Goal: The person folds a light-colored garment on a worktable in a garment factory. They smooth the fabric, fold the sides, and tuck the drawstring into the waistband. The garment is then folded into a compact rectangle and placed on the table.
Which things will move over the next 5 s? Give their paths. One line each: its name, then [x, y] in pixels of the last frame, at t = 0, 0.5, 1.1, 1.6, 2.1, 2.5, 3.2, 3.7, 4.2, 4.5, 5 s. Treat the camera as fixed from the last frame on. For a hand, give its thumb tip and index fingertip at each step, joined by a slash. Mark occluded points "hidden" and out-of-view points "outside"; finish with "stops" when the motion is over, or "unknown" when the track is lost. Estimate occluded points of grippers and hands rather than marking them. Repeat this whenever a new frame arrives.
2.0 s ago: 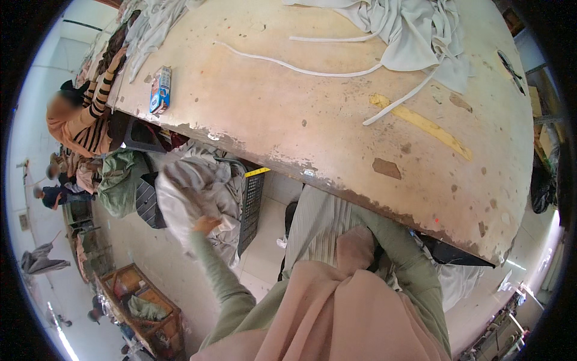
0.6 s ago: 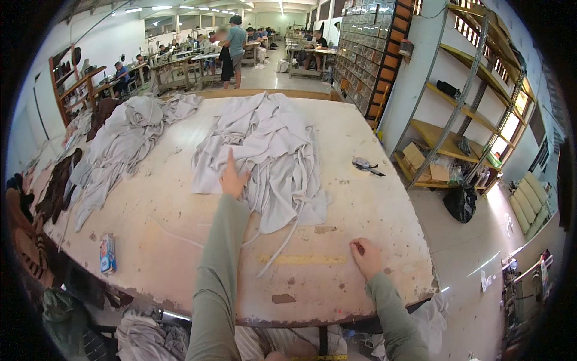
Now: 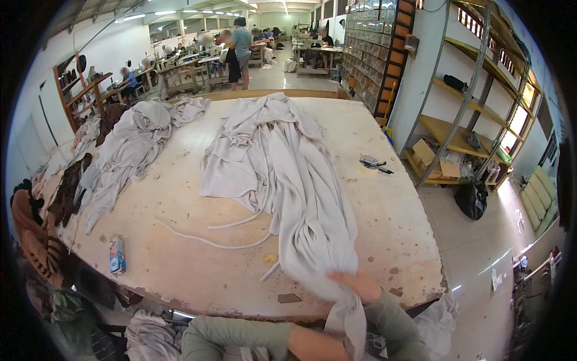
light grey wrap skirt with drawstrings: [311, 226] [348, 269] [326, 261] [310, 273] [293, 281] [313, 286] [290, 274] [301, 277] [321, 296] [320, 286] [306, 211]
left hand: outside [297, 208]/[301, 196] [225, 306]/[226, 286] [261, 260]/[260, 243] [212, 262]/[210, 254] [210, 261]/[211, 275] [127, 218]/[133, 223] [104, 211]/[107, 204] [293, 279]/[295, 258] [216, 273]/[218, 263] [89, 126]/[90, 107]
right hand: [330, 275]/[324, 272] [411, 302]/[406, 292] [439, 243]/[443, 230] [300, 227]/[290, 216] [398, 249]/[392, 232] [446, 228]/[440, 226] [409, 252]/[411, 256] [389, 255]/[389, 245] [350, 286]/[348, 272] [457, 252]/[456, 235] [468, 159]/[471, 147]

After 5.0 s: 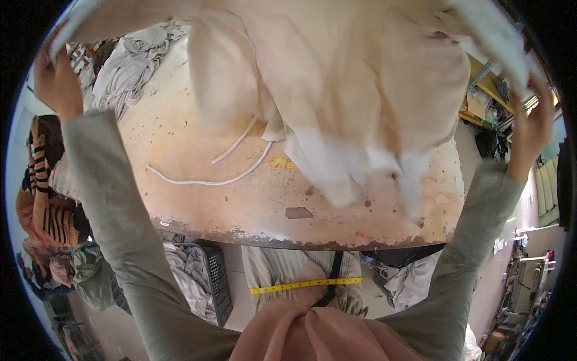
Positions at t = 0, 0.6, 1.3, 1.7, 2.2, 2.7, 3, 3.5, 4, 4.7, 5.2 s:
light grey wrap skirt with drawstrings: [325, 72] [301, 133] [325, 138] [308, 142] [303, 142] [278, 144] [280, 151] [285, 155] [289, 150] [311, 142] [319, 142]
left hand: [60, 64]/[59, 47] [158, 217]/[161, 195] [317, 202]/[331, 197] [261, 203]/[276, 196] [236, 200]/[249, 193] [189, 218]/[193, 213] [187, 219]/[192, 213] [189, 222]/[189, 213] [223, 211]/[220, 201] [316, 229]/[318, 209] [287, 228]/[289, 216]
right hand: [517, 93]/[522, 82] [427, 212]/[425, 202] [438, 211]/[440, 203] [447, 212]/[450, 206] [457, 210]/[459, 208] [470, 214]/[469, 212] [471, 212]/[471, 209] [467, 214]/[467, 212] [440, 216]/[441, 198] [320, 224]/[324, 212] [417, 189]/[409, 189]

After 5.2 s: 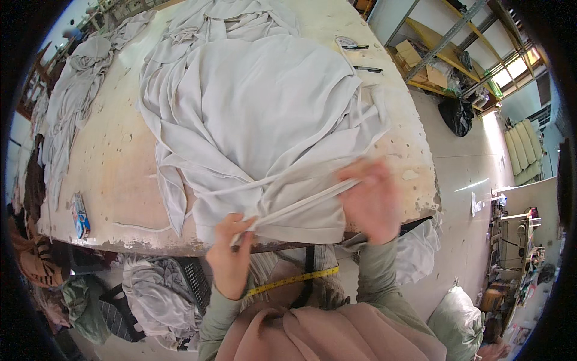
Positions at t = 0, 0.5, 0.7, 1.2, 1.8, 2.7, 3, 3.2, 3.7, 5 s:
light grey wrap skirt with drawstrings: [261, 135] [246, 144] [236, 142] [235, 144] [239, 140] [250, 140] [239, 148] [242, 148] [243, 145] [235, 127]
left hand: [245, 233]/[244, 221] [159, 218]/[154, 212] [160, 218]/[155, 213] [161, 218]/[155, 212] [165, 217]/[159, 209] [158, 219]/[155, 212] [141, 267]/[139, 261] [117, 268]/[100, 246] [118, 261]/[111, 246] [273, 198]/[273, 195]
right hand: [380, 173]/[371, 175] [443, 201]/[436, 196] [437, 254]/[430, 255] [360, 300]/[356, 305] [373, 277]/[375, 280] [317, 196]/[318, 181] [362, 176]/[354, 165] [382, 150]/[371, 142] [354, 101]/[353, 108] [287, 213]/[287, 154]

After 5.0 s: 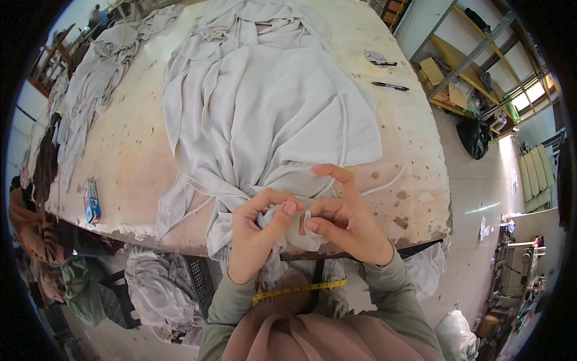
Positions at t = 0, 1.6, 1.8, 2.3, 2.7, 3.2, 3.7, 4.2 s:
light grey wrap skirt with drawstrings: [266, 135] [250, 146] [253, 138] [259, 165] [262, 163] [259, 172] stops
left hand: [297, 210]/[297, 207] [292, 237]/[287, 217] [279, 237]/[274, 219] [148, 266]/[152, 261] [127, 261]/[131, 256] [107, 272]/[104, 263] [109, 265]/[106, 256] [103, 264]/[101, 256]
right hand: [309, 226]/[315, 168] [196, 215]/[190, 210] [171, 222]/[170, 216] [336, 98]/[339, 95] [290, 238]/[287, 228] [363, 169]/[359, 162] [301, 160]/[302, 152] [338, 135]/[335, 133]

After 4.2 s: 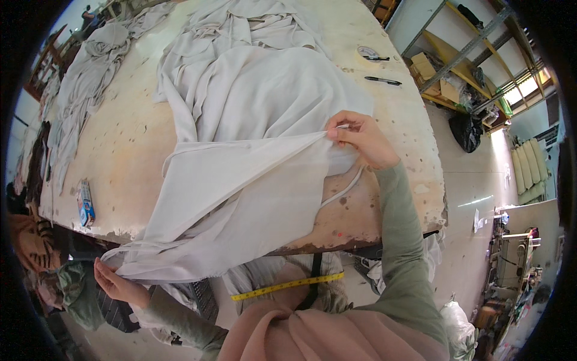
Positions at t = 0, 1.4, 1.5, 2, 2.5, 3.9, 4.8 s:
light grey wrap skirt with drawstrings: [257, 162] [295, 139] [290, 138] [286, 135] [287, 135] [282, 125] [281, 129]
roll of masking tape: [367, 54] [367, 54] [367, 54] [367, 54] [367, 54] [367, 54] [339, 81]
black thread snips: [377, 58] [377, 58] [377, 58] [377, 58] [377, 58] [383, 52] [353, 65]
left hand: [99, 267]/[97, 259] [335, 112]/[331, 112] [325, 120]/[321, 120] [304, 138]/[306, 140] [302, 137]/[308, 140] [303, 143]/[303, 145] [281, 124]/[277, 105]
right hand: [333, 128]/[330, 127] [353, 121]/[358, 95] [339, 123]/[347, 96] [324, 128]/[320, 118] [314, 137]/[313, 127] [386, 64]/[387, 60] [369, 74]/[358, 76]

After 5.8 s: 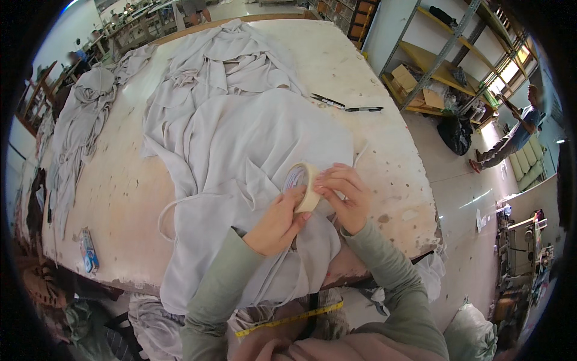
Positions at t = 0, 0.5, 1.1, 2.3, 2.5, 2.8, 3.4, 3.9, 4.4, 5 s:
light grey wrap skirt with drawstrings: [257, 185] [257, 185] [261, 190] [258, 186] [257, 187] [255, 187] [255, 188] [250, 188] [242, 188] [252, 182]
roll of masking tape: [301, 187] [291, 188] [379, 148] [382, 156] stops
left hand: [306, 213]/[305, 188] [306, 220]/[317, 211] [290, 187]/[283, 177] [300, 193]/[297, 185] [298, 193]/[295, 183] [293, 191]/[287, 181] [298, 196]/[297, 190] [317, 211]/[321, 201] [302, 202]/[305, 185] [300, 213]/[313, 198]
right hand: [317, 192]/[318, 180] [334, 170]/[338, 166] [369, 149]/[390, 123] [311, 178]/[307, 169] [303, 183]/[300, 177] [302, 187]/[297, 185] [304, 186]/[299, 184] [333, 167]/[329, 164] [328, 182]/[323, 176] [305, 189]/[295, 194]

